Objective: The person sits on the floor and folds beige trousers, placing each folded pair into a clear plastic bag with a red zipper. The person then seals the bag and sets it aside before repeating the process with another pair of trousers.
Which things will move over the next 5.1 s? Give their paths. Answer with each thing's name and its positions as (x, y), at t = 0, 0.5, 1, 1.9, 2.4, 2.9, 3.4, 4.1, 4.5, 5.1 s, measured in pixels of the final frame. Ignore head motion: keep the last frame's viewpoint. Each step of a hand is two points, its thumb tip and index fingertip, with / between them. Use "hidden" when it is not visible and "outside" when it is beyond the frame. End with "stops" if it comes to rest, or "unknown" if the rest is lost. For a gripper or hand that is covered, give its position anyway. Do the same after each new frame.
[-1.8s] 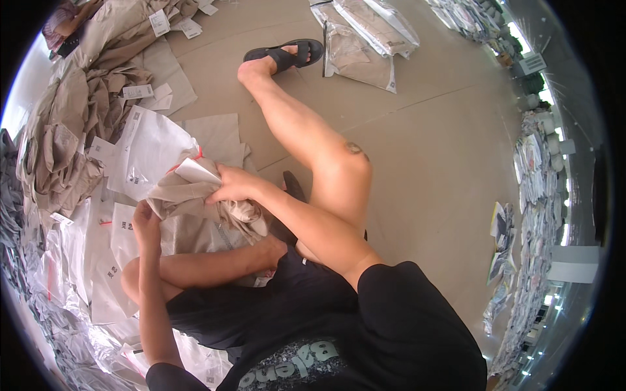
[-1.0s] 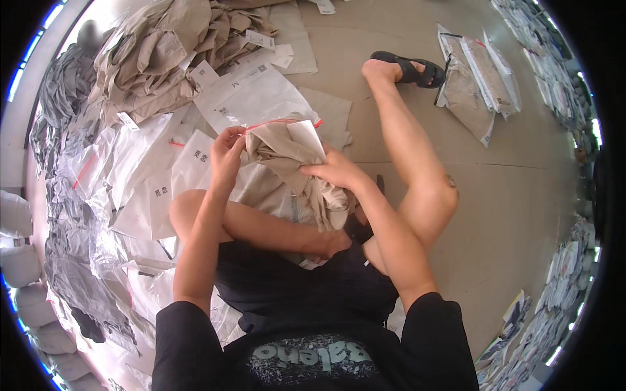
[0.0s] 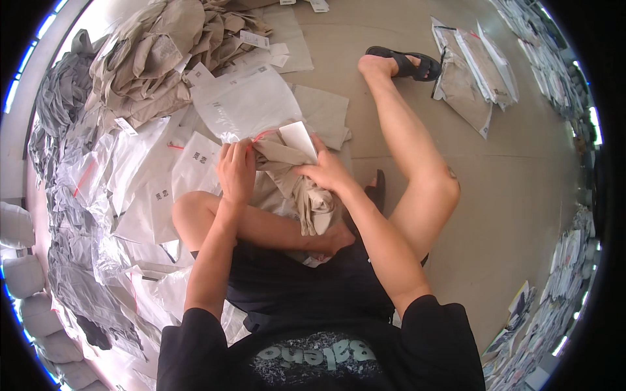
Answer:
beige garment with elastic cuffs: (295, 176) (288, 180) (288, 176) (272, 164) (291, 153) (288, 139) (301, 124) (295, 130) (294, 134) (299, 136)
clear plastic bag with red zipper: (246, 106) (253, 107) (264, 98) (248, 85) (268, 100) (275, 101) (287, 98) (284, 121) (287, 127) (290, 128)
left hand: (249, 149)/(251, 144) (259, 136)/(261, 130) (284, 155)/(284, 154) (254, 168)/(255, 164) (250, 176)/(246, 170) (249, 170)/(245, 164) (285, 170)/(278, 158) (286, 191)/(283, 186) (295, 191)/(285, 191) (283, 195)/(281, 197)
right hand: (296, 171)/(316, 136) (288, 172)/(306, 134) (294, 172)/(312, 144) (275, 169)/(292, 143) (293, 151)/(309, 120) (285, 146)/(317, 112) (292, 134)/(312, 99) (288, 173)/(282, 153) (308, 187)/(310, 159) (312, 195)/(315, 170)

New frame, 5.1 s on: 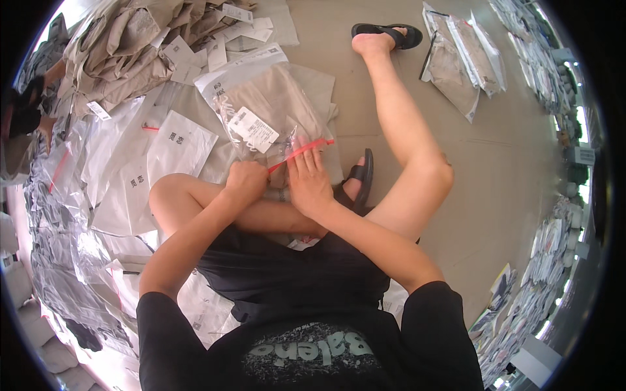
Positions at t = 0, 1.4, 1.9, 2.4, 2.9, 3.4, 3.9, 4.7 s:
beige garment with elastic cuffs: (274, 115) (260, 115) (237, 81) (244, 116) (201, 96) (250, 107) (270, 110) (269, 127)
clear plastic bag with red zipper: (264, 108) (254, 106) (242, 97) (248, 112) (219, 91) (276, 100) (276, 112) (270, 122)
left hand: (259, 179)/(256, 181) (250, 177)/(244, 177) (163, 72)/(163, 76) (148, 91)/(149, 90) (320, 79)/(330, 64) (210, 65)/(212, 57) (196, 178)/(201, 165) (248, 103)/(244, 104)
right hand: (289, 178)/(291, 151) (305, 143)/(313, 131) (313, 64)/(320, 64) (335, 89)/(329, 90) (338, 80)/(333, 72) (340, 73)/(335, 70) (375, 105)/(356, 108) (291, 91)/(309, 73)

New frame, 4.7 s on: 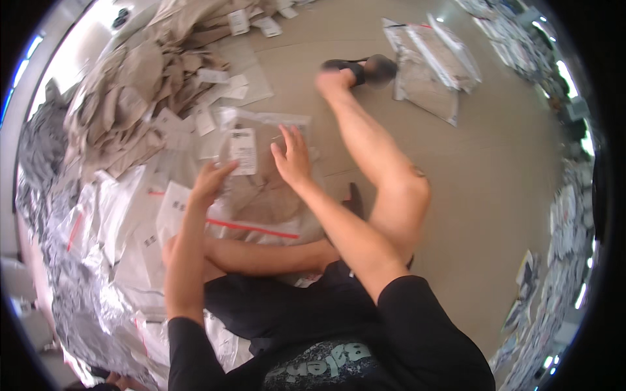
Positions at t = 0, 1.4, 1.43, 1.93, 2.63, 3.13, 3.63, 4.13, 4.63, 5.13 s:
beige garment with elastic cuffs: (259, 181) hidden hidden (479, 120) stops
clear plastic bag with red zipper: (259, 176) (478, 116) stops
beige garment with elastic cuffs: (127, 80) (103, 76) (97, 77) (78, 188) (80, 221) (176, 206) (237, 135) (263, 141) (266, 134) (252, 141)
left hand: (235, 164)/(234, 163) (90, 115)/(89, 112) (89, 120)/(88, 118) (139, 238)/(129, 240) (82, 246)/(75, 236) (70, 212)/(67, 196) (100, 63)/(96, 57) (205, 210)/(188, 195) (120, 178)/(123, 181) (178, 39)/(203, 46)
right hand: (271, 145)/(284, 125) (411, 89)/(405, 78) (386, 92)/(380, 75) (157, 182)/(137, 144) (102, 132)/(87, 131) outside outside (350, 156)/(353, 150) (231, 148)/(233, 125) (256, 139)/(254, 134)

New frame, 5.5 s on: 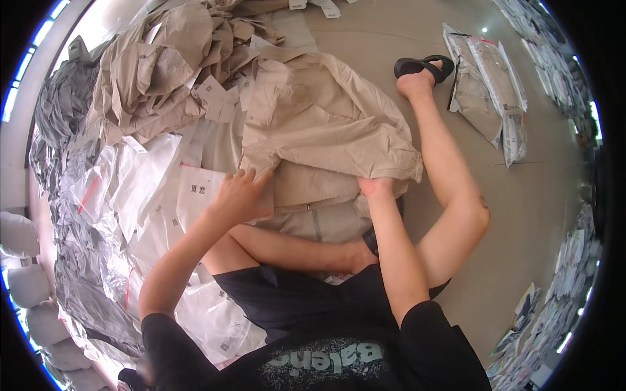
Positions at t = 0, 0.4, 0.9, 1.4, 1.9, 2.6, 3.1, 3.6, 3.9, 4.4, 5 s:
beige garment with elastic cuffs: (323, 132) (328, 131) (326, 136) (330, 138) (320, 150) (276, 155) (299, 144) (300, 146) (300, 145) (299, 123) (304, 181)
left hand: (269, 202)/(271, 172) (298, 189)/(307, 167) (278, 97)/(283, 79) (281, 104)/(284, 84) (256, 111)/(274, 122) (233, 180)/(233, 152) (329, 203)/(335, 172) (332, 192)/(327, 181) (312, 156)/(309, 130) (315, 146)/(311, 128) (258, 167)/(262, 165)
right hand: (393, 145)/(376, 130) (425, 68)/(394, 48) (327, 187)/(305, 161) (383, 165)/(409, 142) (308, 164)/(309, 140) (303, 185)/(305, 168) (305, 106)/(319, 101) (315, 103)/(322, 98) (315, 94)/(330, 82) (318, 82)/(320, 82) (361, 175)/(348, 163)

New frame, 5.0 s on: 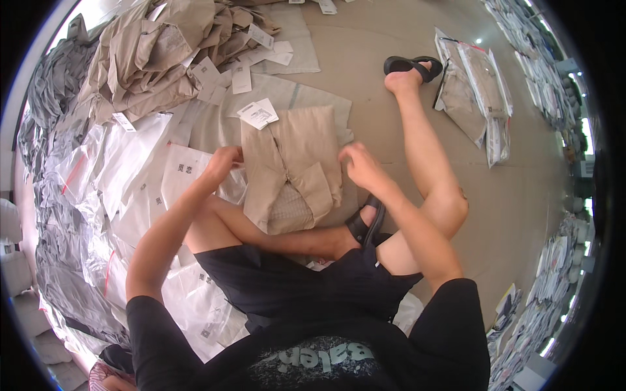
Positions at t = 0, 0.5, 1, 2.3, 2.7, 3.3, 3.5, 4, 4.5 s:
beige garment with elastic cuffs: (291, 166) (293, 162) (294, 151) (301, 156) (303, 161) (317, 140) (319, 144) (350, 164) (357, 174)
clear plastic bag with black zipper: hidden hidden hidden hidden hidden hidden hidden (190, 157) (255, 107)
left hand: (247, 149)/(251, 148) (267, 138)/(256, 143) (269, 148)/(252, 152) (283, 162)/(258, 146) (285, 169)/(267, 157) (333, 190)/(323, 182) (318, 204)/(312, 197) (183, 151)/(177, 151) (254, 126)/(257, 112)
right hand: (347, 162)/(335, 150) (294, 136)/(308, 111) (265, 113)/(281, 99) (327, 156)/(338, 144) (326, 162)/(326, 158) (306, 167)/(311, 155) (318, 163)/(324, 151) (353, 172)/(353, 150) (355, 182)/(357, 162)

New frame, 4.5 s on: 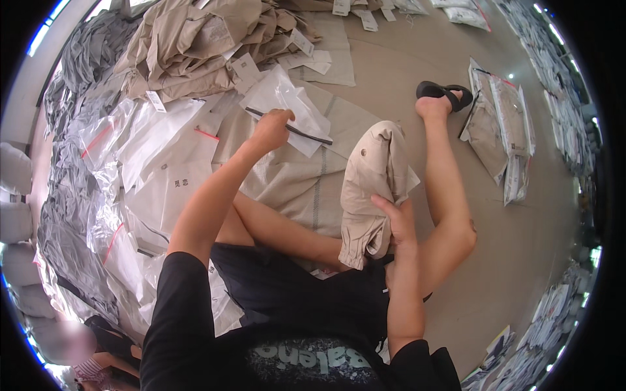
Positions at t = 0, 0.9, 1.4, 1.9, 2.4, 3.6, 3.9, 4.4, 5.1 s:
beige garment with elastic cuffs: (376, 191) (291, 219) (300, 223) (307, 209) (332, 184) (321, 191) (301, 200) (306, 197) (310, 213)
clear plastic bag with black zipper: (286, 109) (307, 172) (288, 128) (284, 113) (294, 115) (303, 123) (308, 119) (331, 129) (312, 120)
left hand: (282, 128)/(287, 114) (267, 162)/(268, 156) (250, 140)/(255, 136) (299, 166)/(307, 156) (274, 175)/(277, 167) (271, 142)/(274, 131) (278, 119)/(277, 107) (295, 125)/(302, 123) (309, 167)/(323, 162)
right hand: (373, 198)/(378, 179) (311, 261)/(302, 200) (316, 254)/(307, 218) (333, 221)/(337, 191) (341, 197)/(359, 173) (324, 203)/(331, 200) (307, 201)/(313, 201) (307, 196)/(312, 192) (316, 194)/(323, 186)

